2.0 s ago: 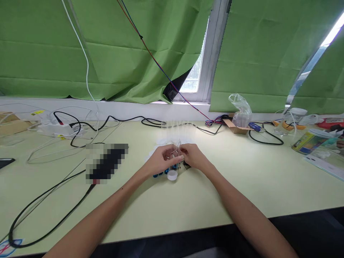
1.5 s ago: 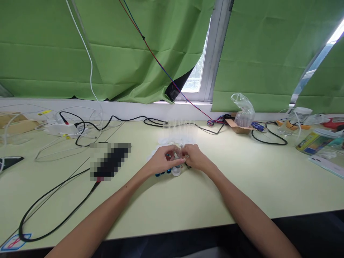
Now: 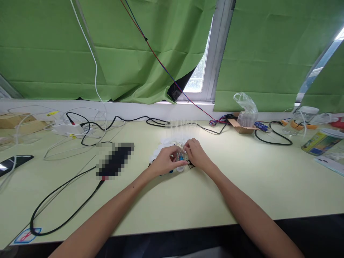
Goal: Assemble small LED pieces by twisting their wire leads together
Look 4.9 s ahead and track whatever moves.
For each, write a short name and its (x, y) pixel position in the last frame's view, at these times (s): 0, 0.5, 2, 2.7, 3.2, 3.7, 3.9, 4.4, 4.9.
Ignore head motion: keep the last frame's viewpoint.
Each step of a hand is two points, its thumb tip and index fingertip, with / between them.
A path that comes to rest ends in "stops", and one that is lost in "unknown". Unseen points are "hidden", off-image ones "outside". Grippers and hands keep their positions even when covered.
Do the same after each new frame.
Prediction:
clear plastic vial with white base: (181, 160) (181, 159) (180, 157) (175, 159) (177, 159) (177, 159) (177, 156) (174, 152) (177, 156)
blue LED piece with wire lead: (182, 158) (181, 157) hidden (171, 157) hidden hidden hidden hidden hidden
left hand: (188, 163)/(183, 158) (189, 159)/(185, 148) (186, 156)/(177, 132) (186, 153)/(185, 145) (187, 156)/(187, 147) (187, 155)/(186, 147) (184, 150)/(182, 143) (178, 143)/(175, 139) (183, 150)/(181, 144)
right hand: (186, 147)/(186, 150) (188, 141)/(187, 145) (196, 132)/(194, 132) (193, 137)/(191, 133) (187, 140)/(187, 137) (188, 139)/(185, 140) (193, 136)/(189, 136) (190, 148)/(185, 143) (190, 150)/(186, 147)

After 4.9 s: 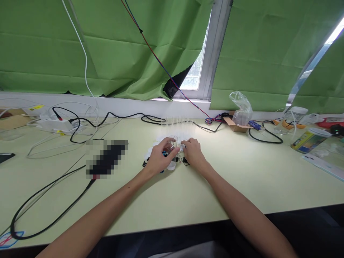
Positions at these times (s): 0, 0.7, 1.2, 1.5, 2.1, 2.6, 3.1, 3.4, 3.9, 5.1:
left hand: (179, 148)/(177, 143) (182, 152)/(179, 146) (183, 152)/(181, 149) (182, 150)/(180, 149) (178, 147)/(176, 147) (180, 151)/(177, 151) (180, 150)/(176, 149) (180, 148)/(177, 149) stops
right hand: (186, 149)/(181, 145) (186, 149)/(184, 147) (184, 139)/(186, 140) (183, 138)/(188, 139) (180, 139)/(183, 140) (180, 137)/(181, 137) (180, 137)/(178, 134) (181, 138)/(178, 135) (182, 135)/(178, 135) (177, 142)/(177, 143)

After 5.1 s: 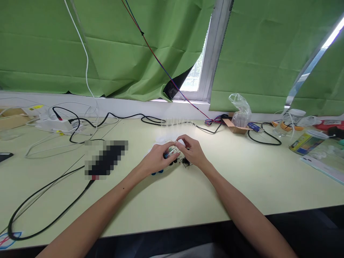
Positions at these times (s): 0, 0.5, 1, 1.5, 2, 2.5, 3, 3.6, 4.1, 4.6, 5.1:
white vial cap: (181, 143) (182, 145) (184, 148) hidden hidden hidden hidden (183, 146) (182, 150) (183, 151) hidden
left hand: (179, 154)/(179, 150) (178, 156)/(177, 152) (177, 158)/(176, 154) (178, 158)/(176, 154) (177, 157)/(175, 151) (177, 156)/(174, 151) (176, 156)/(172, 155) (181, 155)/(176, 158) stops
right hand: (177, 143)/(177, 144) (177, 144)/(179, 146) (180, 144)/(182, 150) (182, 145)/(181, 150) (182, 144)/(183, 150) (182, 144)/(184, 150) (182, 144)/(184, 152) (188, 135)/(180, 149) (181, 139)/(186, 150) (186, 142)/(189, 151) (186, 142)/(188, 151)

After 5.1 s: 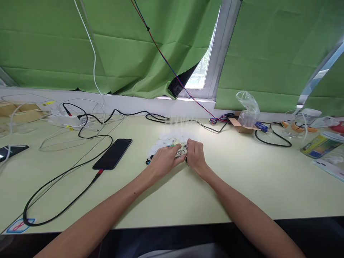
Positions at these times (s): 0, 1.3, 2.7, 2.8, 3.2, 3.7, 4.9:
clear plastic vial with white base: (179, 152) (170, 151) (155, 127) (155, 127) (155, 127) hidden (157, 127)
white vial cap: hidden (175, 132) (153, 116) stops
left hand: (184, 155)/(179, 155) (179, 138)/(180, 144) (157, 122)/(155, 113) (158, 123)/(156, 114) (160, 125)/(154, 113) (168, 125)/(169, 125) (172, 146)/(173, 147)
right hand: (189, 140)/(192, 149) (192, 135)/(186, 148) (179, 142)/(181, 155) (178, 142)/(181, 155) stops

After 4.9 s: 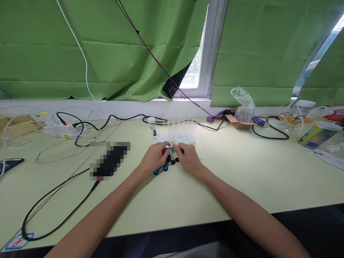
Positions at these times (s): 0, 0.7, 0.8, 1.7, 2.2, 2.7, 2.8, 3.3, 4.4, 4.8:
round blue LED piece: hidden (167, 150) (167, 150) (175, 146) (173, 148) (173, 147) (172, 146) (167, 141) stops
left hand: (170, 148)/(171, 148) (167, 142)/(167, 148) (168, 142)/(167, 150) (172, 148)/(173, 146) (174, 151)/(174, 146) (173, 151)/(174, 149) (173, 150)/(173, 148) (171, 144)/(168, 142) stops
right hand: (174, 145)/(182, 155) (166, 170)/(164, 165) (167, 168)/(165, 165) (177, 146)/(177, 142) (175, 147)/(176, 143) (174, 148)/(175, 143) (176, 144)/(176, 143) (182, 147)/(180, 148) (183, 154)/(180, 154) (181, 155)/(180, 154)

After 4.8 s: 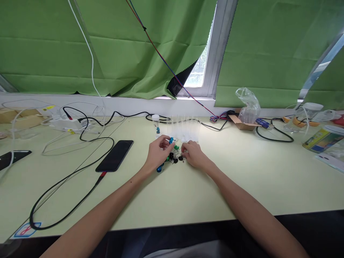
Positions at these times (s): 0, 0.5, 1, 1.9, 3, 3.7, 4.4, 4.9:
round blue LED piece: (171, 140) (171, 140) (171, 140) (171, 138) (173, 141) (176, 144) stops
left hand: (175, 143)/(172, 141) (175, 143)/(172, 141) (176, 143)/(172, 141) (175, 142)/(172, 139) (177, 144)/(174, 141) (178, 148)/(179, 145) stops
right hand: (183, 153)/(182, 153) (183, 152)/(182, 152) (182, 141)/(184, 144) (178, 145)/(179, 147) (186, 137)/(186, 137) (190, 131)/(189, 136) (189, 131)/(188, 137) (188, 133)/(189, 134)

